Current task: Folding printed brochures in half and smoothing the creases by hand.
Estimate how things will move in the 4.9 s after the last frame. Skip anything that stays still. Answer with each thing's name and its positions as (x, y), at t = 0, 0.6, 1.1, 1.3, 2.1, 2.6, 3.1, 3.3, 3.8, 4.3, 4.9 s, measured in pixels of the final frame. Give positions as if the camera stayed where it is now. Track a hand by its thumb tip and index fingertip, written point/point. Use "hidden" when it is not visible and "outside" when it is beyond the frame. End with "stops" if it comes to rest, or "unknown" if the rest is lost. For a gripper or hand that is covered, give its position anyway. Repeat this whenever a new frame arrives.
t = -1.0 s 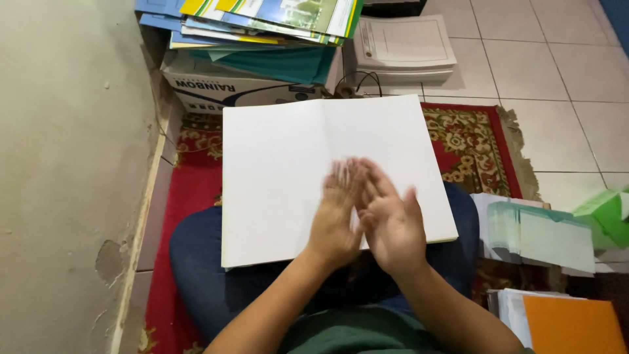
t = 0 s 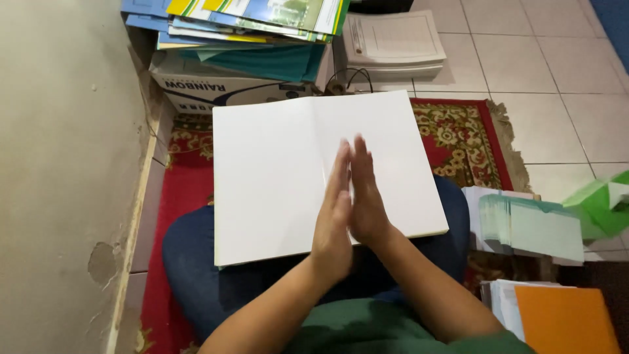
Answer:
white brochure with green and yellow stripes: (324, 175) (324, 175) (327, 176) (323, 176) (269, 175) (305, 188) (304, 184) (303, 180) (288, 186) (288, 195) (283, 185)
left hand: (348, 194)/(345, 149) (340, 175)/(335, 151) (340, 174)/(337, 150) (337, 172)/(333, 141) (196, 153)/(220, 146) (267, 214)/(250, 192) (346, 144)/(343, 120) (336, 146)/(332, 122) (329, 148)/(328, 123) (335, 143)/(325, 121) (306, 135)/(300, 111)
right hand: (346, 193)/(349, 145) (417, 190)/(426, 172) (433, 196)/(437, 180) (447, 188)/(440, 178) (377, 205)/(364, 198) (380, 197)/(375, 184) (360, 208)/(354, 181) (359, 210)/(352, 183) (348, 201)/(343, 174) (326, 169)/(327, 141) (322, 163)/(326, 135)

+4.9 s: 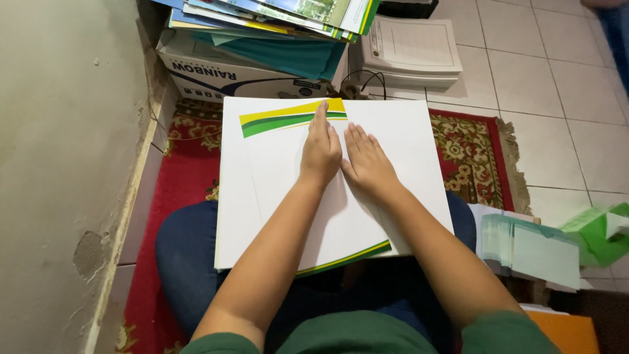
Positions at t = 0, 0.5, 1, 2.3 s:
right hand: (341, 160)/(347, 131) (338, 143)/(342, 113) (344, 173)/(349, 142) (333, 139)/(335, 109)

